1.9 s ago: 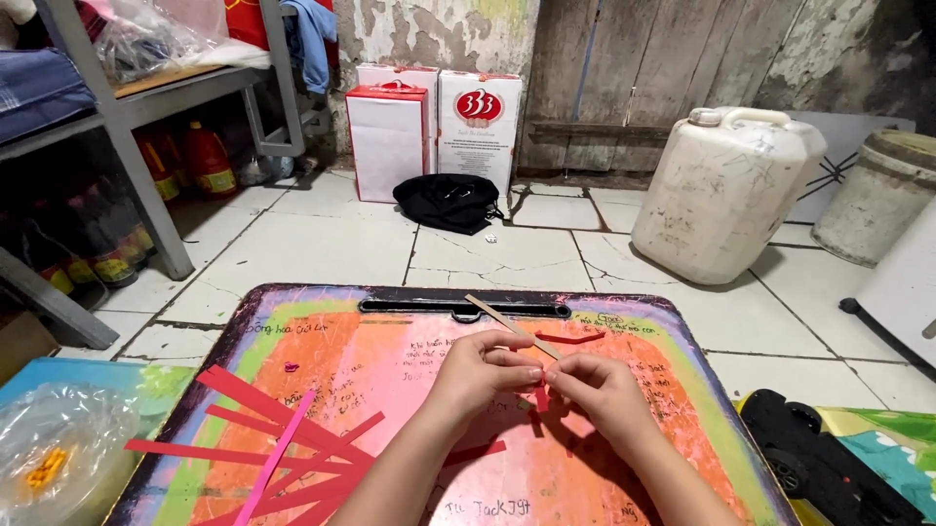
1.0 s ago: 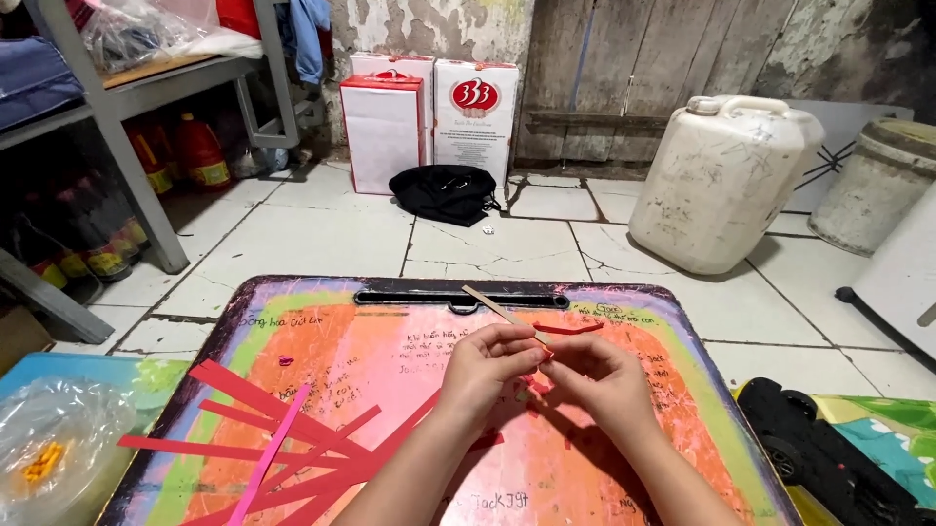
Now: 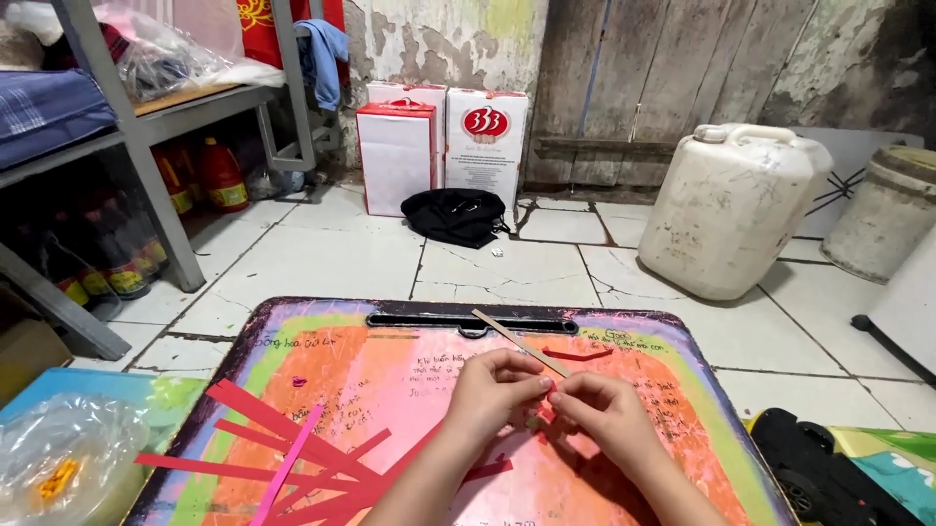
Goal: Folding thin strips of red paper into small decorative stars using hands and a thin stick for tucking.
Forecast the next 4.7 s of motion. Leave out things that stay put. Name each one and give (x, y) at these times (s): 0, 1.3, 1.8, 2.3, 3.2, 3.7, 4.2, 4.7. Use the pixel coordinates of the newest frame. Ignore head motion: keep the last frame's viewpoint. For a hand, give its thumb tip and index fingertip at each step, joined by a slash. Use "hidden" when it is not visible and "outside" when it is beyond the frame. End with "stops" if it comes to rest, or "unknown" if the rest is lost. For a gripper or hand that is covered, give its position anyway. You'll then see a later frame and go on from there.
small folded red paper star: (551, 387) hidden hidden (592, 449) (557, 363) (557, 380) (557, 402) (556, 401)

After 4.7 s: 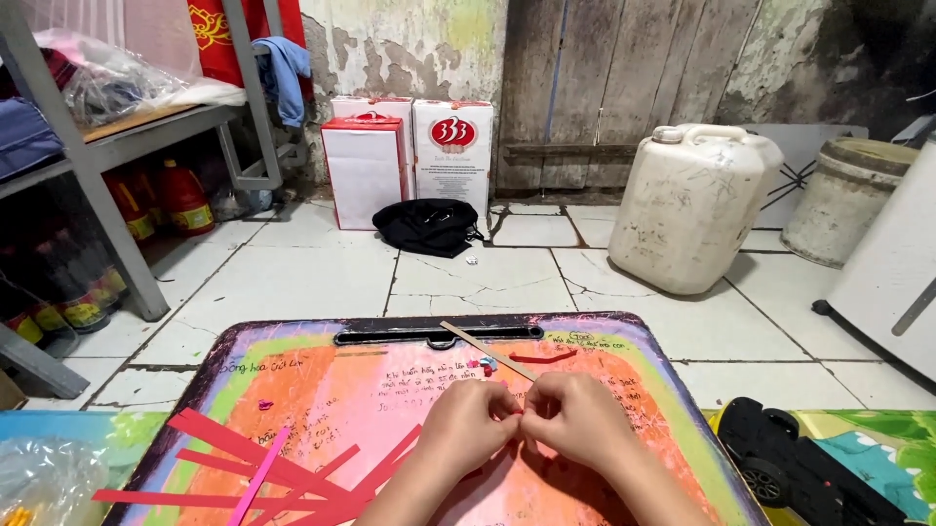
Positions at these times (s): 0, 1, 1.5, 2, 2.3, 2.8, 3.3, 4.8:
small folded red paper star: (519, 415) (519, 368) (523, 384) (521, 381) (521, 384) (522, 375) (524, 376) (516, 384)
left hand: (508, 422)/(512, 421) (513, 376)/(517, 367) (520, 388)/(527, 379) (519, 384)/(527, 378) (516, 381)/(525, 378) (516, 376)/(521, 370) (517, 380)/(522, 371) (504, 386)/(515, 378)
right hand: (533, 422)/(536, 423) (528, 374)/(517, 380) (535, 379)/(529, 390) (531, 384)/(528, 394) (530, 392)/(527, 399) (533, 379)/(525, 388) (538, 376)/(527, 383) (527, 391)/(519, 379)

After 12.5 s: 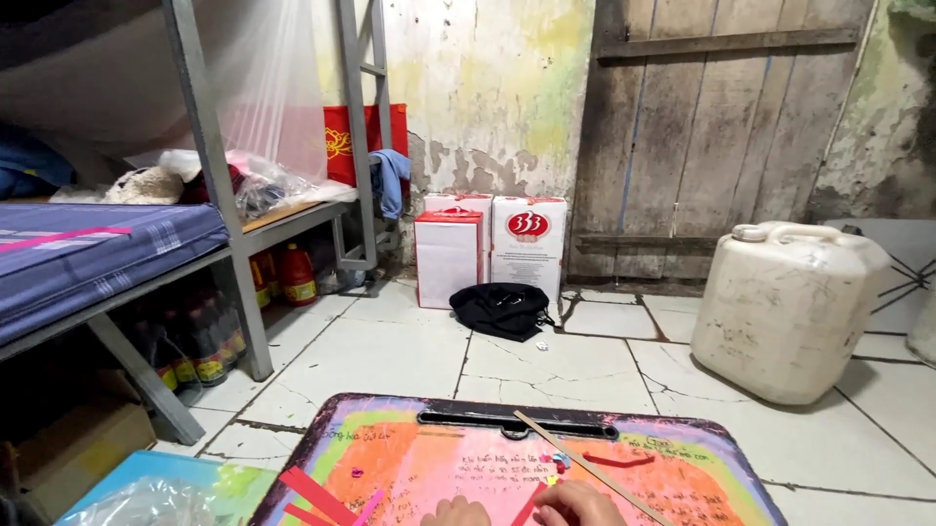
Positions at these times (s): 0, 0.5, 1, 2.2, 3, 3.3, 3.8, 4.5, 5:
long red paper strip: (526, 507) (524, 486) (606, 507) (593, 503) (598, 487) (596, 475) (584, 471) (575, 482) (589, 467)
left hand: outside/(476, 521) (446, 450)/(464, 447) (607, 488)/(612, 481) (604, 500)/(614, 496) (595, 487)/(595, 480) (590, 477)/(585, 471) (575, 472)/(579, 462) (569, 466)/(577, 479) outside
right hand: (547, 514)/(541, 514) (564, 481)/(553, 472) (609, 461)/(599, 462) (615, 468)/(609, 460) (605, 489)/(576, 453) (603, 491)/(581, 451) (593, 484)/(587, 439) (586, 500)/(575, 482) unknown

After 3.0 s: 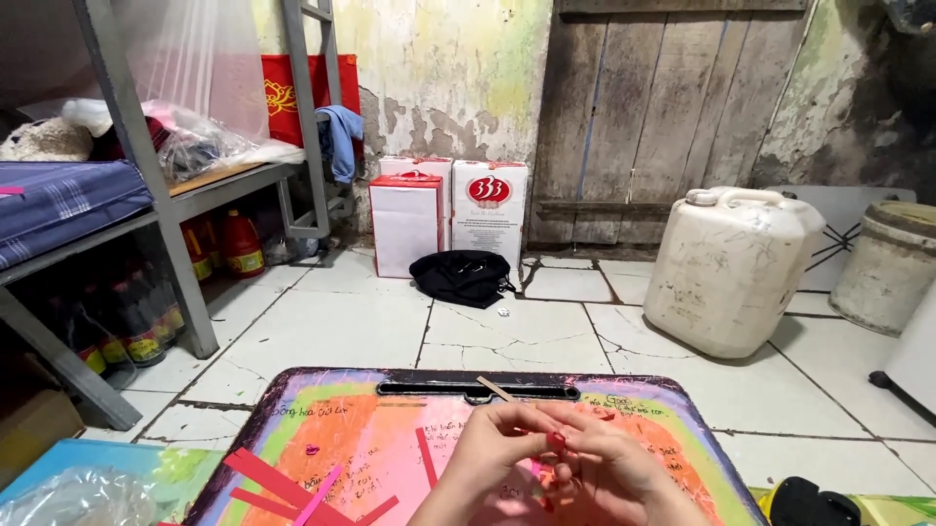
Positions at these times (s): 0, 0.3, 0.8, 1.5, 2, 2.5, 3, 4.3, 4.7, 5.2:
long red paper strip: (557, 443) (555, 432) (544, 429) (535, 439) (548, 425) (546, 423) (549, 476) (545, 435) (547, 424) (565, 488)
left hand: (554, 442)/(554, 436) (549, 434)/(545, 428) (536, 430)/(539, 420) (529, 425)/(537, 437) (539, 501)/(543, 493) (540, 468)/(545, 460) (544, 432)/(544, 425) (532, 419)/(535, 408) (522, 405)/(524, 402) (545, 444)/(547, 439)
right hand: (564, 444)/(536, 412) (562, 446)/(541, 410) (552, 440)/(546, 398) (546, 456)/(535, 439) unknown

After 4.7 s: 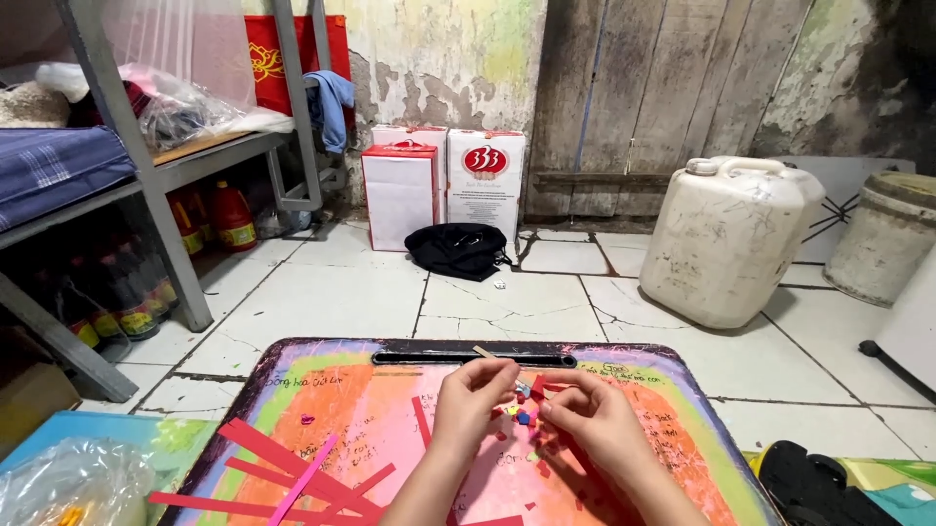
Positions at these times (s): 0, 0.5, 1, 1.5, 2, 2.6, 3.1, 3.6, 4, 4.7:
long red paper strip: (540, 392) (557, 452) (549, 446) (539, 438) (543, 437) (550, 443) (543, 445) (548, 449) (548, 453) (555, 456)
left hand: (515, 373)/(517, 370) (538, 410)/(540, 405) (531, 396)/(534, 390) (531, 398)/(533, 387) (535, 399)/(537, 397) (534, 392)/(531, 383) (534, 402)/(537, 400) (533, 408)/(538, 396) (539, 404)/(542, 400) (533, 395)/(537, 387)
right hand: (546, 410)/(539, 382) (552, 402)/(548, 405) (549, 405)/(544, 380) (552, 397)/(546, 397) (555, 394)/(549, 398) (547, 420)/(544, 379) (548, 410)/(546, 412) (554, 408)/(552, 412) (555, 396)/(554, 403) (545, 411)/(539, 384)

